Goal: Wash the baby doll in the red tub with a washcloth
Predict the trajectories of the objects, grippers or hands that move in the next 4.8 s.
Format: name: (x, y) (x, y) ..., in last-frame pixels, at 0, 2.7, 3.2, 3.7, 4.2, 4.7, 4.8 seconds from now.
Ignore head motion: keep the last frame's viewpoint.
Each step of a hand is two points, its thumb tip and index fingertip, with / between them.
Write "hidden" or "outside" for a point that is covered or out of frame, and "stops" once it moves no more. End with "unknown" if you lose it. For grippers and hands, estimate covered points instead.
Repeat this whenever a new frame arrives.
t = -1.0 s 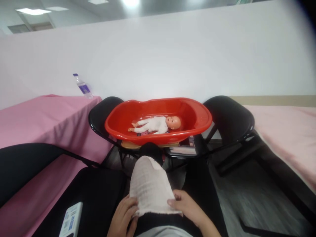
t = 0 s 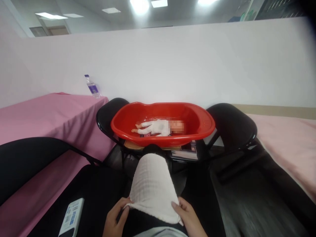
white washcloth: (153, 188) hidden hidden (188, 171) (178, 171) (170, 165) (165, 158)
right hand: (173, 202)/(170, 207) (147, 133)/(139, 134) (150, 136)/(142, 143) (154, 128)/(145, 126) (156, 132)/(154, 125) (156, 129)/(156, 124) (157, 127)/(157, 121)

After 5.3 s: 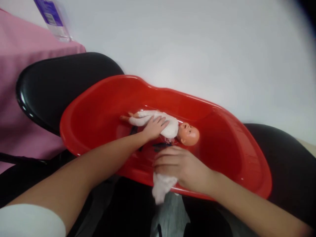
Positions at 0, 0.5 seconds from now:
white washcloth: (163, 184) (155, 139)
left hand: (163, 128)/(169, 122) (161, 120)/(166, 115)
right hand: (162, 170)/(153, 173) (157, 135)/(156, 135)

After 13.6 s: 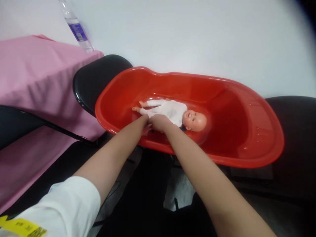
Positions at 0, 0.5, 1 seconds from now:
white washcloth: (150, 118) (164, 114) (173, 114)
right hand: (147, 122)/(145, 119) (162, 120)/(163, 115) (172, 124)/(175, 117)

